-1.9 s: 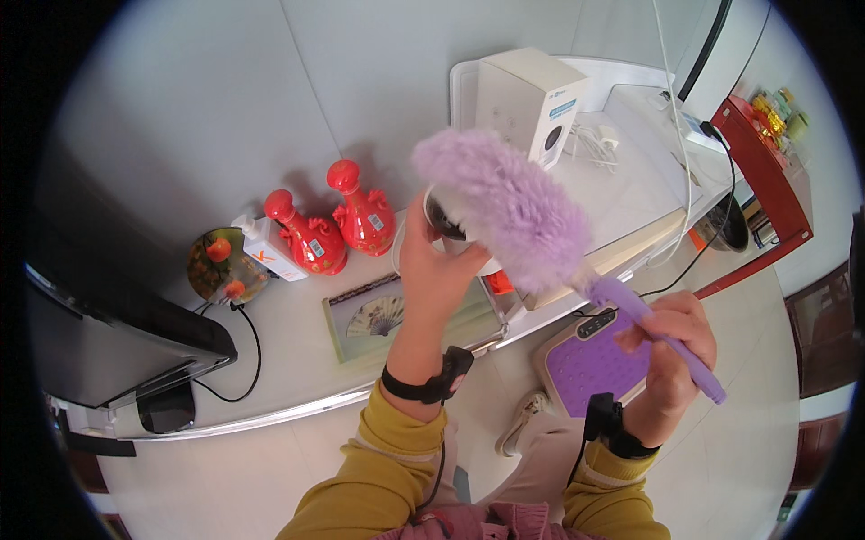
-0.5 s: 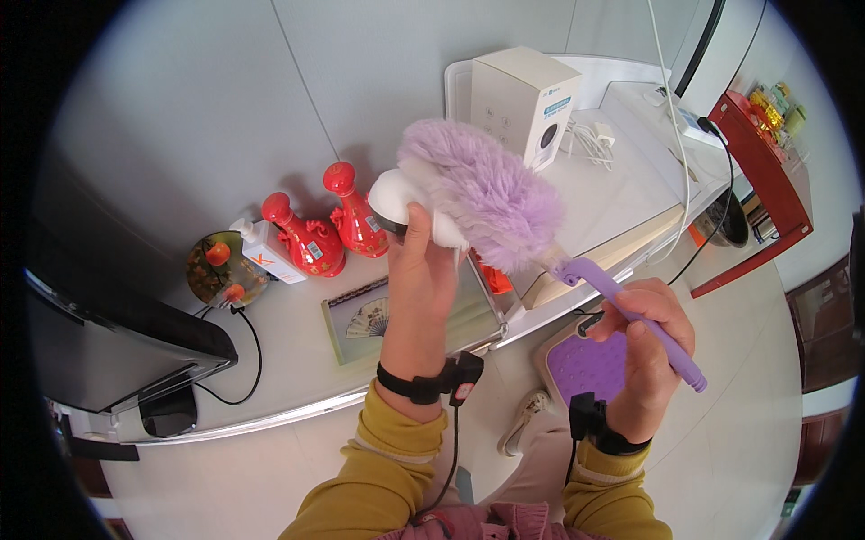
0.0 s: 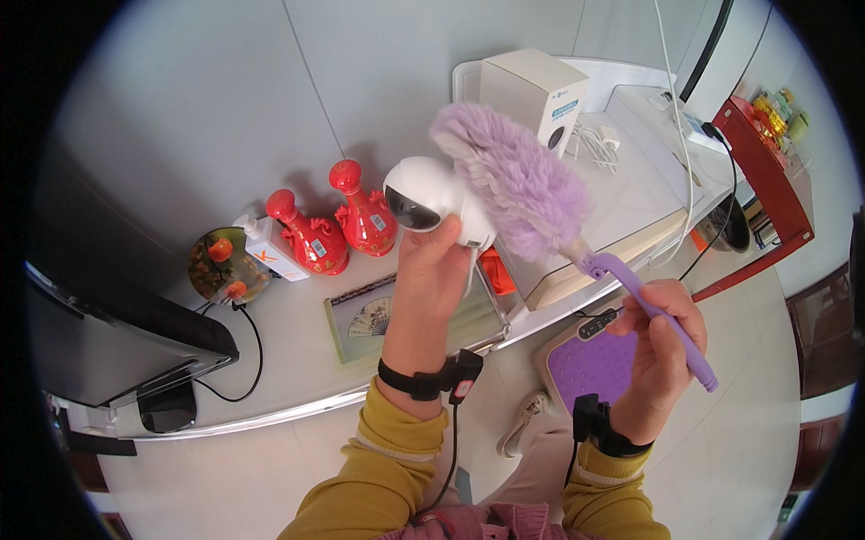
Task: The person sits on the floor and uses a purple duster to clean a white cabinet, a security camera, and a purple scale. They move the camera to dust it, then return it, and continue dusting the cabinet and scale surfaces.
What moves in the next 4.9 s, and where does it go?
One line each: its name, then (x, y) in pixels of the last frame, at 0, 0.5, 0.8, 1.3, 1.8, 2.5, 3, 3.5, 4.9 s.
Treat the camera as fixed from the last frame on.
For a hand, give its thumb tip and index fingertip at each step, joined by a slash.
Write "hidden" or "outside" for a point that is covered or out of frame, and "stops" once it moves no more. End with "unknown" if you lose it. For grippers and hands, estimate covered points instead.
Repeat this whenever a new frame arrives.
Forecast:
purple fluffy duster: (543, 219) (533, 243) (557, 229) (572, 227) (514, 265) (550, 219) (653, 218) (702, 228) (730, 250)
white security camera: (435, 200) (440, 225) (458, 209) (462, 209) (459, 180) (454, 215) (422, 189) (494, 6) (509, 37)
white camera packaging box: (532, 103) (532, 103) (532, 103) (532, 103) (532, 103) (532, 103) (532, 103) (532, 103) (524, 125)
left hand: (448, 218)/(444, 186) (481, 229)/(442, 191) (483, 236)/(442, 201) (480, 237)/(442, 204) (485, 229)/(459, 190) (485, 229)/(458, 196) (449, 198)/(413, 162) (533, 19)/(488, 0) (511, 105)/(470, 59)
right hand: (658, 321)/(641, 291) (664, 348)/(652, 317) (632, 352)/(624, 332) (659, 343)/(651, 315) (641, 347)/(630, 325) (661, 321)/(647, 297) (731, 319)/(724, 293) (746, 323)/(743, 297) (762, 335)/(758, 312)

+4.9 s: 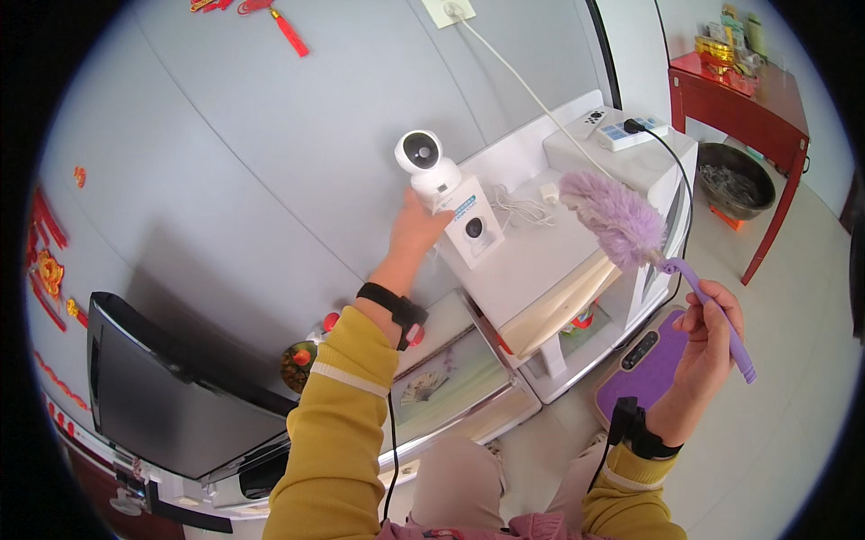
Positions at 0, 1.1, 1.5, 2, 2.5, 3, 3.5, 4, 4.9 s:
purple fluffy duster: (635, 243) (546, 247) (495, 314) (448, 271) (479, 292) (549, 270) (539, 290) (492, 333) (455, 309)
left hand: (451, 213)/(416, 190) (445, 301)/(442, 284) (427, 297)/(451, 284) (421, 299)/(444, 290) (432, 294)/(458, 284) (467, 275)/(460, 260) (454, 287)/(461, 273) (441, 303)/(461, 293) unknown
right hand: (714, 303)/(704, 282) (562, 278)/(565, 264) (547, 309)/(542, 301) (480, 331)/(460, 316) (519, 329)/(509, 317) (602, 292)/(593, 284) (592, 314)/(587, 304) (555, 329)/(544, 321) (478, 366)/(469, 356)

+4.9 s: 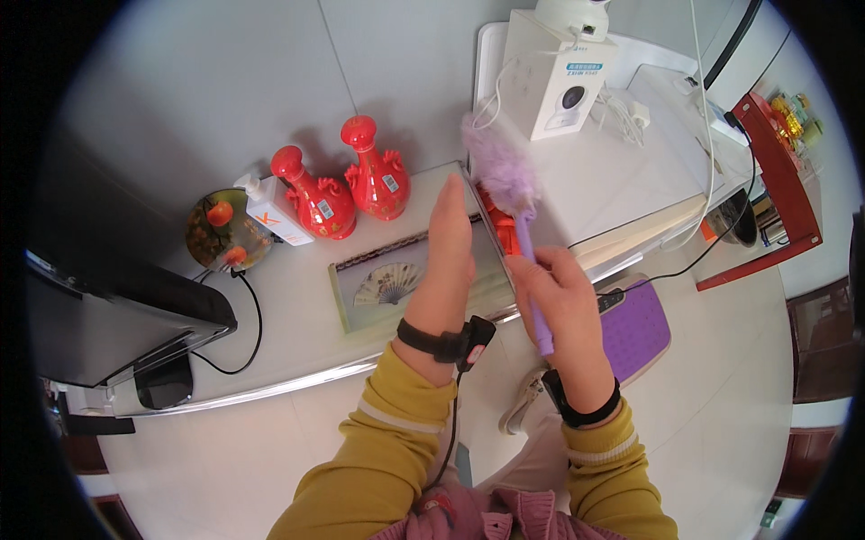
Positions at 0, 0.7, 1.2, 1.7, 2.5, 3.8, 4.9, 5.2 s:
purple fluffy duster: (514, 196) (616, 298) (660, 242) (650, 248) (735, 270) (716, 253) (669, 230) (680, 220)
right hand: (522, 288)/(516, 271) (674, 364)/(674, 349) (722, 290)/(709, 279) (727, 286)/(713, 276) (760, 298)/(755, 298) (732, 268)/(729, 264) (723, 274)/(711, 264) (703, 259)/(692, 248)

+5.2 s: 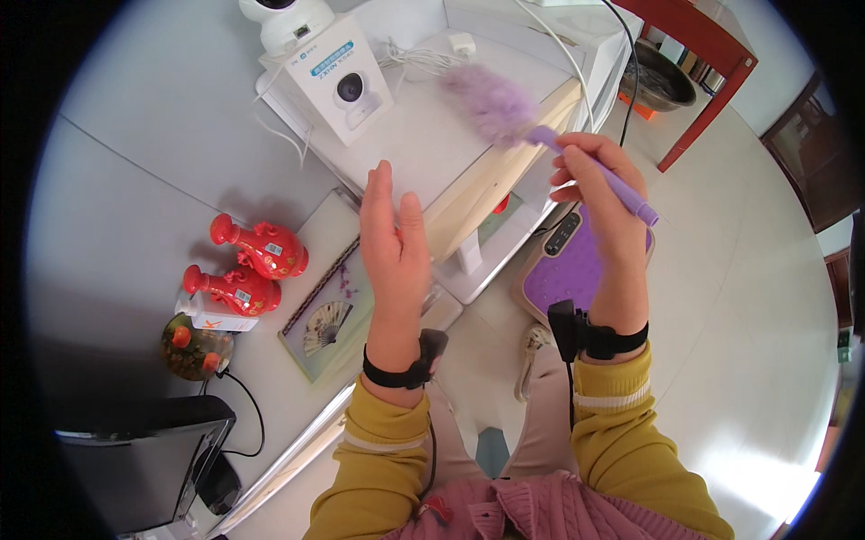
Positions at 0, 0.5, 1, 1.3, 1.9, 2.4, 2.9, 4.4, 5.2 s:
purple fluffy duster: (520, 127) (463, 164) (476, 158) (564, 114) (488, 197) (385, 252) (364, 240) (497, 244) (565, 174)
left hand: (408, 198)/(386, 169) (386, 200)/(362, 174) (379, 201)/(358, 179) (392, 202)/(380, 179) (387, 199)/(374, 174) (339, 201)/(336, 192) (311, 214)/(319, 209) (495, 295)/(504, 288) (463, 234)/(461, 214)
right hand: (574, 152)/(558, 147) (560, 165)/(541, 166) (585, 160)/(565, 159) (618, 141)/(605, 134) (610, 175)/(589, 172) (424, 313)/(420, 302) (376, 280)/(368, 266) (506, 380)/(500, 338) (537, 224)/(526, 218)

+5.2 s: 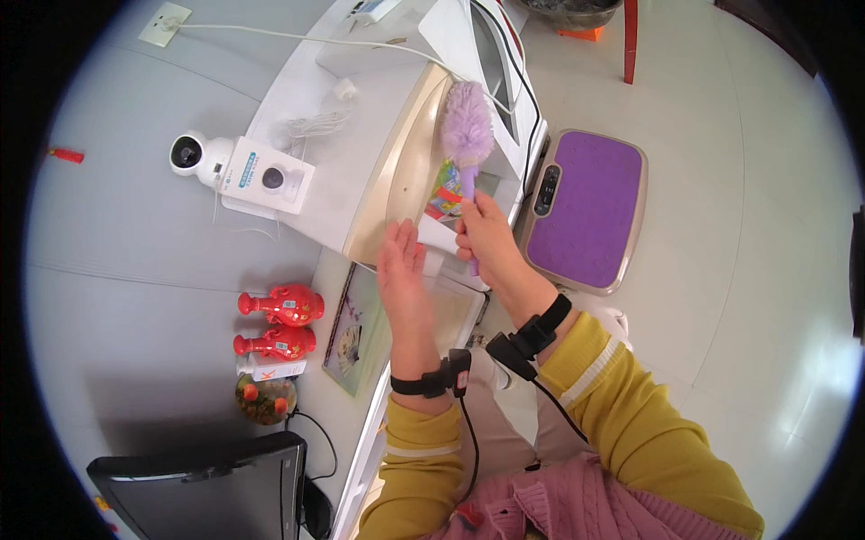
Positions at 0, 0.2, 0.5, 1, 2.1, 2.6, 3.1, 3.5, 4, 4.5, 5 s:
purple fluffy duster: (468, 146) (443, 128) (465, 181) (446, 192) (418, 254) (411, 218) (441, 237) (442, 224) (441, 240) (441, 252) (433, 259)
left hand: (386, 242)/(394, 224) (378, 249)/(384, 224) (370, 261)/(376, 234) (357, 278)/(367, 256) (347, 285)/(352, 265) (344, 287)/(350, 266) (365, 279)/(378, 260) (385, 266)/(404, 256) (411, 266)/(417, 263) (409, 261)/(411, 254) (409, 258)/(408, 250)
right hand: (460, 202)/(455, 200) (439, 210)/(439, 194) (444, 225)/(441, 229) (436, 281)/(438, 280) (442, 345)/(446, 336) (445, 302)/(454, 291) (438, 313)/(448, 314) (434, 284)/(444, 291) (447, 270)/(449, 281) (453, 292)/(459, 300) (460, 288)/(454, 268)

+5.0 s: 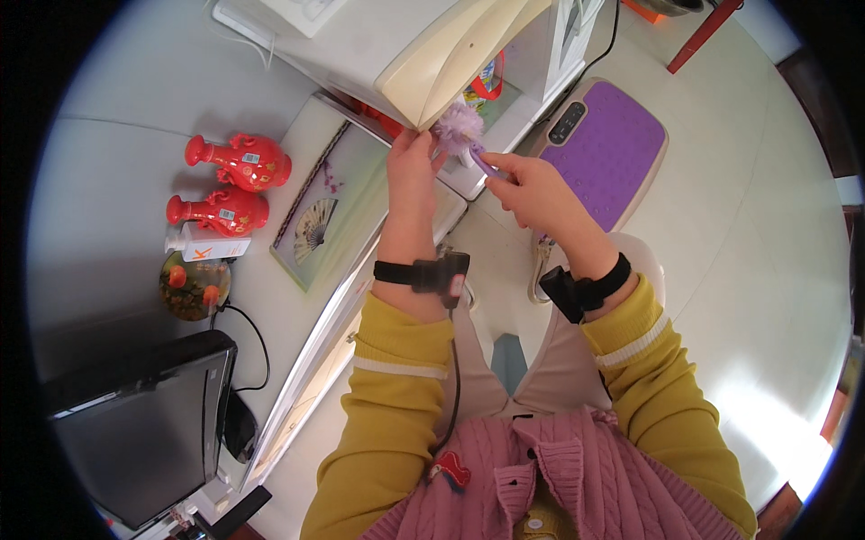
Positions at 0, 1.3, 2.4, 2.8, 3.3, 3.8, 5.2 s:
purple fluffy duster: (464, 138) (509, 130) (475, 187) (519, 146) (542, 121) (502, 185) (492, 172)
left hand: (427, 130)/(424, 123) (478, 157)/(462, 153) (463, 191)/(456, 191) (483, 171)/(465, 169) (485, 153)/(477, 155) (491, 157)/(479, 154) (476, 147)/(469, 143)
right hand: (490, 180)/(481, 157) (526, 167)/(524, 167) (502, 202)/(500, 201) (537, 171)/(536, 169) (548, 153)/(550, 152) (521, 193)/(517, 194) (526, 194)/(522, 192)

